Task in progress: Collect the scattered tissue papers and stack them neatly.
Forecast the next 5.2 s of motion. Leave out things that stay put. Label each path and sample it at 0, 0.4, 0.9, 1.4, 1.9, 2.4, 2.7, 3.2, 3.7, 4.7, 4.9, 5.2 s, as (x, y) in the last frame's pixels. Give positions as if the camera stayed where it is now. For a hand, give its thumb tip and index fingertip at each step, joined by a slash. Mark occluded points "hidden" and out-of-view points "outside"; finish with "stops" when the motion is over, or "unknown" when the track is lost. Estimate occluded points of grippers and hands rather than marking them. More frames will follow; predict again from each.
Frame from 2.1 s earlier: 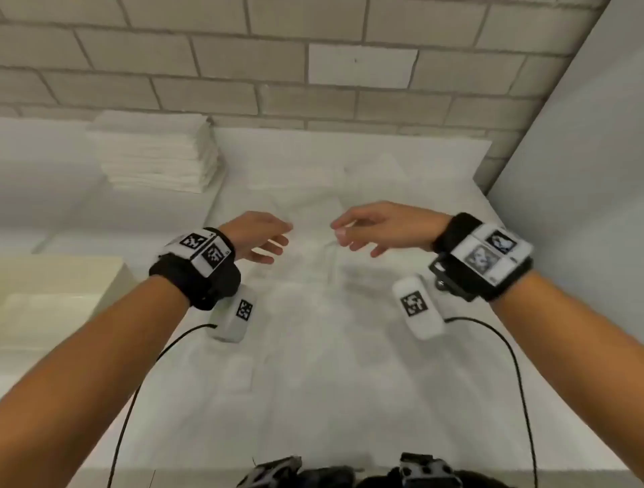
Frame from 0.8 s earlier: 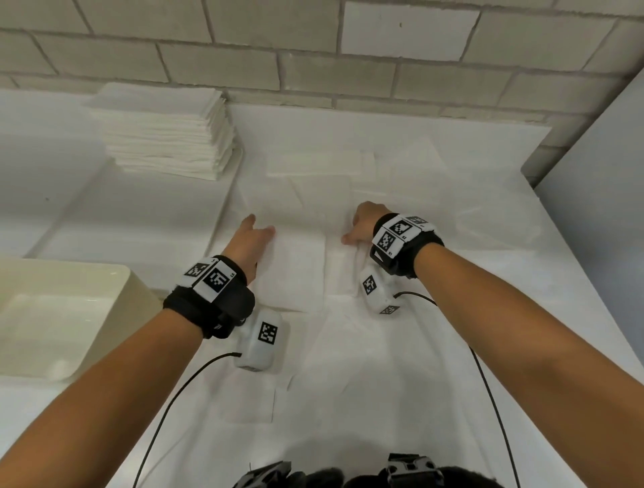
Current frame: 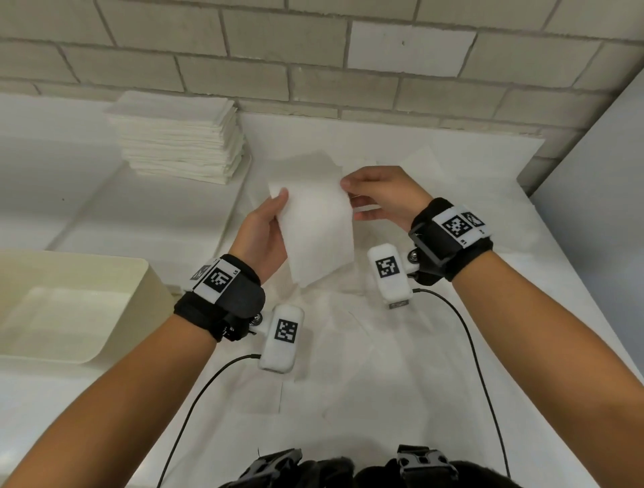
bunch of white tissues: (315, 218) (258, 256) (246, 251) (290, 261) (273, 231) (265, 248) (278, 253) (264, 233) (269, 241) (289, 232) (289, 234) (297, 238)
white tissue sheet: hidden (332, 248) (300, 234) (281, 185) hidden hidden hidden hidden hidden hidden hidden hidden
white tissue sheet: hidden hidden hidden hidden hidden (339, 216) (309, 183) hidden hidden hidden hidden hidden
white tissue sheet: hidden hidden hidden hidden hidden hidden hidden hidden hidden (362, 228) (359, 230) (362, 215)
left hand: (292, 193)/(318, 187) (246, 230)/(253, 219) (227, 221)/(239, 217) (245, 177)/(289, 184) (256, 212)/(267, 207) (248, 217)/(258, 214) (253, 198)/(275, 199) (255, 217)/(261, 213) (259, 222)/(266, 218) (284, 214)/(284, 211) (283, 216)/(282, 210) (278, 209)/(286, 207)
right hand: (341, 186)/(339, 188) (336, 231)/(352, 233) (297, 233)/(313, 217) (292, 205)/(298, 186) (299, 194)/(311, 205) (335, 212)/(356, 201) (323, 181)/(316, 176) (339, 236)/(369, 232) (341, 245)/(322, 223) (360, 236)/(383, 224) (371, 235)/(386, 216) (358, 201)/(371, 200)

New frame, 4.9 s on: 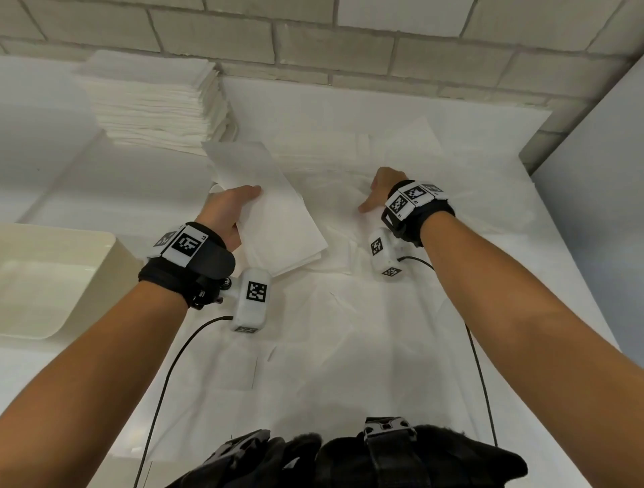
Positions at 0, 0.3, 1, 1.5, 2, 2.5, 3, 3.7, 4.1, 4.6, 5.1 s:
bunch of white tissues: (270, 209) (278, 213) (289, 225) (276, 235) (290, 243) (309, 244) (300, 272) (305, 276) (305, 255) (308, 220) (295, 255)
white tissue sheet: (347, 206) (346, 190) hidden hidden hidden hidden hidden hidden hidden hidden hidden
left hand: (263, 189)/(263, 184) (257, 182)/(266, 181) (290, 215)/(293, 194) (277, 239)/(292, 202) (280, 247)/(309, 230) (258, 239)/(263, 217) (259, 281)/(253, 252) (254, 292)/(247, 276) (258, 285)/(231, 231) (327, 217)/(294, 155) (309, 248)/(301, 219)
right hand: (359, 211)/(376, 192) (343, 174)/(355, 174) (292, 189)/(305, 163) (293, 181)/(305, 184) (309, 211)/(321, 117) (359, 255)/(354, 223) (355, 292)/(352, 268) (359, 286)/(363, 263) (360, 272)/(357, 249) (347, 191)/(339, 184) (311, 266)/(311, 242)

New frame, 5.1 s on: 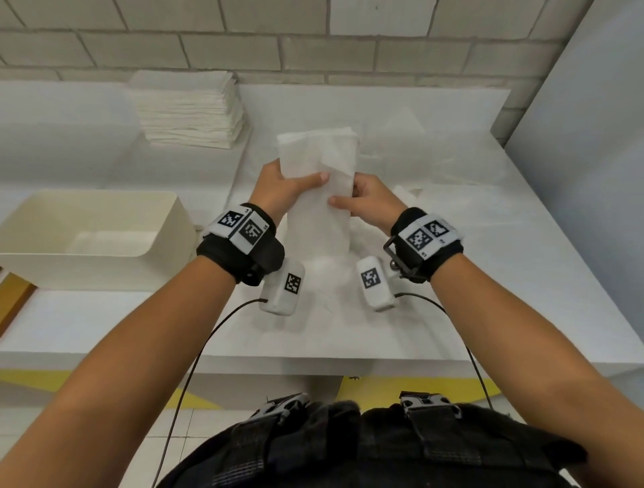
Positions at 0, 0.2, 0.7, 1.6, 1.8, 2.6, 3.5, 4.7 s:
bunch of white tissues: (317, 191) (318, 186) (322, 198) (338, 215) (339, 207) (329, 210) (335, 185) (92, 208)
left hand: (329, 177)/(320, 161) (329, 179)/(318, 166) (328, 168)/(318, 102) (288, 211)/(298, 185) (285, 196)/(293, 168) (300, 186)/(303, 186) (283, 156)/(291, 149) (41, 185)/(49, 191)
right hand: (330, 199)/(327, 186) (329, 197)/(326, 185) (334, 196)/(328, 189) (373, 213)/(375, 204) (371, 210)/(372, 200) (335, 210)/(327, 179) (367, 176)/(374, 178) (138, 184)/(141, 179)

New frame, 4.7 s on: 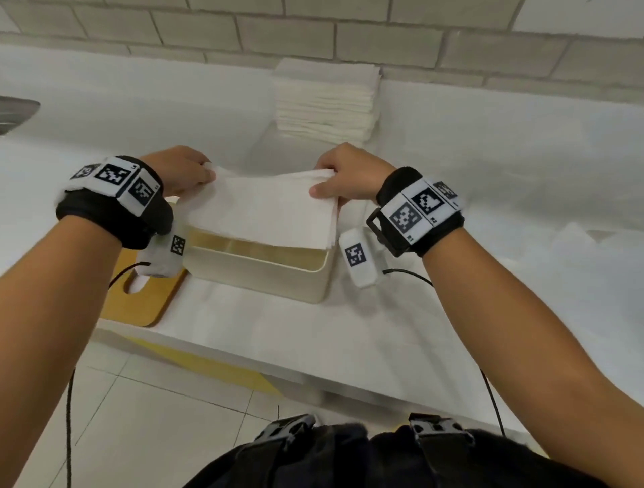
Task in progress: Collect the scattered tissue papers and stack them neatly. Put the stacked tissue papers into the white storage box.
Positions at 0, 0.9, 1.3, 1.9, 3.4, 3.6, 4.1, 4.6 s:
bunch of white tissues: (264, 209) (256, 243) (256, 243) hidden hidden hidden hidden hidden
bunch of white tissues: hidden hidden hidden hidden (487, 202) (489, 211) (462, 201) (449, 185)
white tissue sheet: hidden hidden hidden hidden hidden hidden (499, 194) (531, 138)
left hand: (212, 176)/(213, 181) (213, 206)/(208, 202) (266, 213)/(258, 209) (507, 155)/(497, 161) (488, 162)/(468, 192) (475, 196)/(459, 193) (459, 177)/(457, 175) (449, 153)/(442, 157)
right hand: (311, 190)/(312, 184) (306, 224)/(310, 217) (286, 212)/(290, 209) (515, 228)/(519, 223) (490, 202)/(482, 201) (503, 183)/(502, 208) (512, 195)/(522, 195) (544, 129)/(542, 127)

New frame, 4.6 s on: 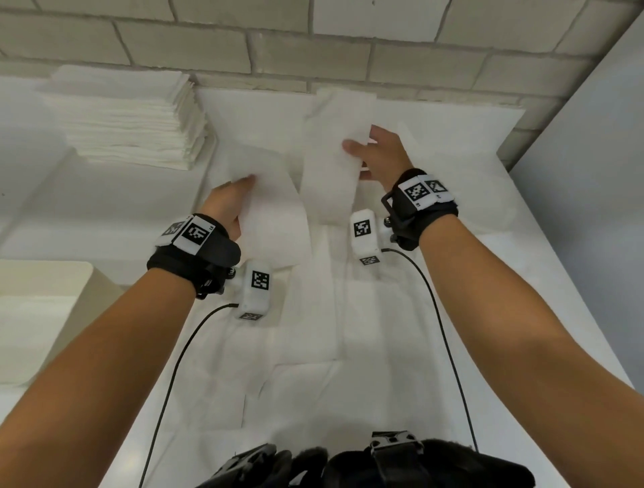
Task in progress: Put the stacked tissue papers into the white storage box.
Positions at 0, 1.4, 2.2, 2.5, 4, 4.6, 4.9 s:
bunch of white tissues: (270, 209) (338, 248) (347, 247) (349, 246) (330, 210) (297, 213) (317, 223)
white tissue sheet: hidden (410, 287) (410, 287) (412, 290) (391, 156) (353, 175) (326, 225)
left hand: (256, 177)/(259, 179) (332, 217)/(340, 220) (343, 223)/(351, 223) (345, 223)/(353, 223) (311, 172)/(331, 181) (271, 166)/(299, 169) (306, 167)/(316, 174)
right hand: (342, 145)/(343, 141) (447, 279)/(430, 237) (424, 279)/(409, 249) (424, 272)/(421, 256) (398, 67)/(410, 56) (359, 130)/(356, 111) (326, 126)/(310, 122)

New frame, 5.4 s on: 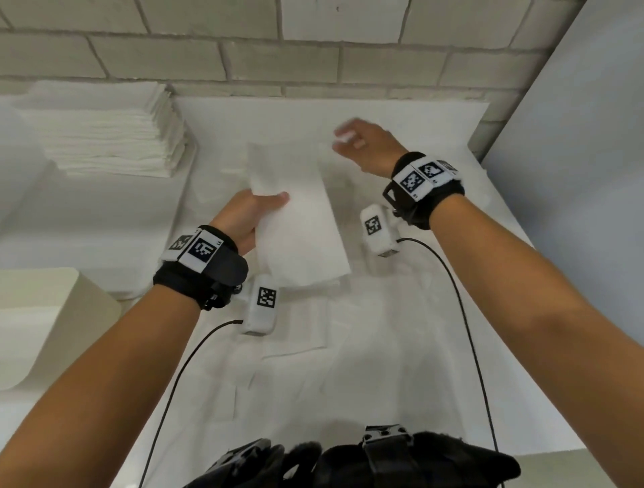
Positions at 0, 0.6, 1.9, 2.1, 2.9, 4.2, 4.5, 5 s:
bunch of white tissues: (297, 216) (288, 220) (272, 230) (261, 194) (295, 187) (281, 222) (292, 228) (298, 211)
white tissue sheet: hidden (385, 240) (297, 179) (306, 236) hidden hidden hidden hidden
left hand: (287, 199)/(295, 192) (276, 199)/(281, 193) (253, 176)/(266, 177) (265, 177)/(277, 184) (300, 186)/(302, 168) (290, 218)/(267, 188) (288, 214)/(279, 191) (248, 218)/(240, 201)
right hand: (331, 147)/(335, 144) (374, 208)/(398, 205) (314, 176)/(299, 177) (310, 194)/(312, 204) (317, 159)/(320, 146) (298, 240)/(302, 203) (297, 215)/(339, 123) (354, 199)/(354, 175)

